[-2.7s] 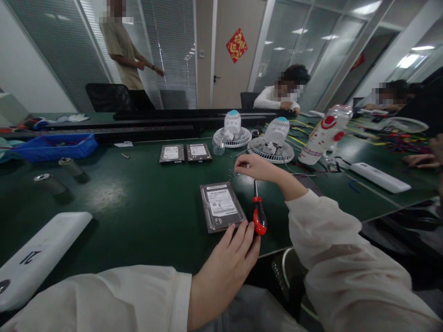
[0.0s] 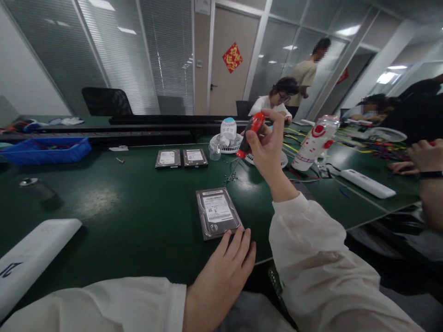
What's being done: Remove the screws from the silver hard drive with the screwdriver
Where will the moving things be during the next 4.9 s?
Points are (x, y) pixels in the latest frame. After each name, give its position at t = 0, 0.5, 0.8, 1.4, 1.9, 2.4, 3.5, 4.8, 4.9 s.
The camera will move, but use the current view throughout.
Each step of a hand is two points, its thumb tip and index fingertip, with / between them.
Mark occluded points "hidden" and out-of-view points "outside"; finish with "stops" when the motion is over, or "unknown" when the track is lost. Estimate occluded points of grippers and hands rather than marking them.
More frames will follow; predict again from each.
red and black screwdriver: (248, 141) (239, 146) (238, 146) (236, 146) stops
right hand: (248, 130)/(260, 114) (238, 140)/(247, 119) (234, 144)/(244, 121) (235, 143)/(243, 123) (235, 139)/(233, 123) (229, 136)/(228, 125) (236, 134)/(234, 126) (234, 138)/(231, 123) (230, 139)/(231, 123)

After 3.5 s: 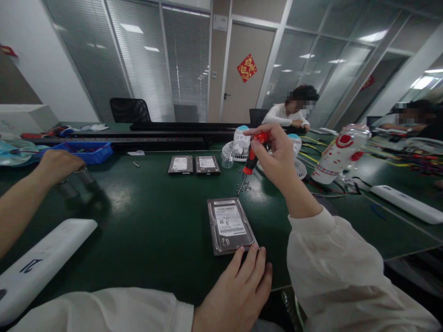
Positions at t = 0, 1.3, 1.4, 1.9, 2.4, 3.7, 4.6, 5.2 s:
left hand: (266, 294)/(271, 266) (265, 292)/(271, 265) (264, 292)/(270, 265) (263, 292)/(270, 265) (290, 321)/(272, 271) (234, 197)/(236, 200) stops
right hand: (253, 144)/(251, 135) (250, 148)/(248, 133) (246, 149)/(248, 133) (246, 148)/(245, 132) (253, 148)/(246, 136) (256, 147)/(252, 137) (254, 147)/(252, 136) (244, 150)/(243, 141)

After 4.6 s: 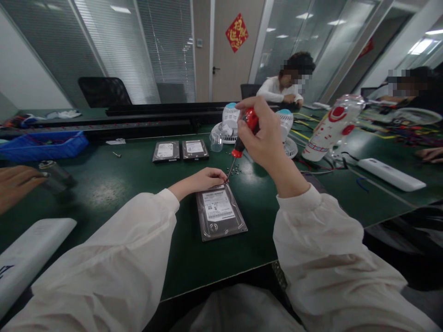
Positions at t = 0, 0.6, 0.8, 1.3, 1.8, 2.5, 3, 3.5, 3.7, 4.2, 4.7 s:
red and black screwdriver: (242, 140) (234, 141) (232, 141) (237, 139) stops
right hand: (239, 125)/(235, 111) (227, 129)/(225, 119) (220, 129)/(222, 121) (231, 125)/(229, 105) (231, 128)/(235, 106) (230, 125)/(230, 107) (238, 120)/(230, 107) (238, 122)/(230, 108) (232, 126)/(238, 111) (233, 124)/(243, 110) (231, 123)/(236, 108)

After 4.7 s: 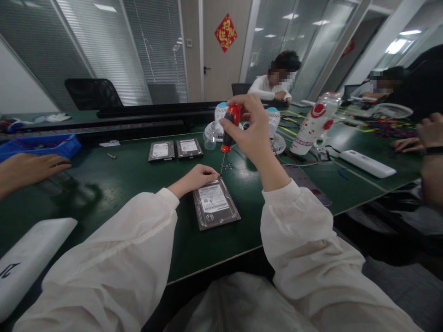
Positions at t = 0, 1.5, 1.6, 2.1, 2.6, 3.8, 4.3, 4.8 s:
red and black screwdriver: (228, 135) (229, 133) (229, 134) (227, 135) (229, 135) (232, 134) (233, 134) (245, 123)
right hand: (222, 121)/(225, 107) (227, 118)/(222, 102) (223, 120)/(222, 104) (221, 119)/(221, 102) (221, 120)/(224, 106) (228, 123)/(234, 108) (233, 124)/(234, 110) (246, 109)/(255, 94)

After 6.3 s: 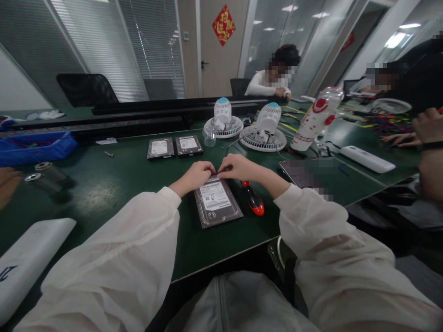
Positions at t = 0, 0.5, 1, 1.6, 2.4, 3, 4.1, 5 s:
silver hard drive: (217, 198) (217, 198) (217, 198) (217, 198) (215, 199) (216, 198) (167, 162) hidden
left hand: (208, 173)/(216, 175) (209, 174)/(215, 176) (209, 174)/(216, 176) (207, 174)/(215, 176) (198, 189)/(192, 189) (214, 226)/(204, 193) (145, 167)/(159, 160) unknown
right hand: (218, 176)/(218, 175) (219, 173)/(217, 176) (226, 162)/(224, 165) (234, 161)/(229, 160) (233, 208)/(239, 192) (230, 225)/(228, 194) (224, 193)/(219, 167) (235, 203)/(225, 195)

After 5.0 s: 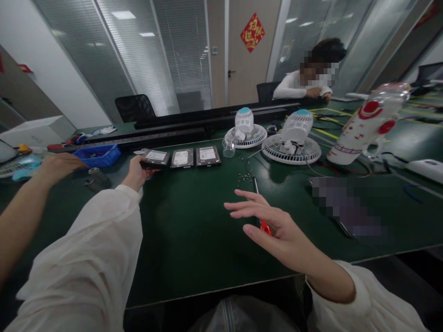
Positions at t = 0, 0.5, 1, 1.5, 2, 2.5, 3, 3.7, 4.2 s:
silver hard drive: (208, 155) (208, 155) (208, 155) (208, 155) (209, 156) (205, 164) (219, 232) (226, 225) (227, 228)
right hand: (243, 229)/(232, 219) (244, 233)/(233, 228) (240, 233)/(230, 232) (239, 238)/(230, 235) (238, 243)/(229, 240) (243, 234)/(235, 235) (249, 242)/(240, 239) (252, 258)/(243, 242) (254, 198)/(249, 195)

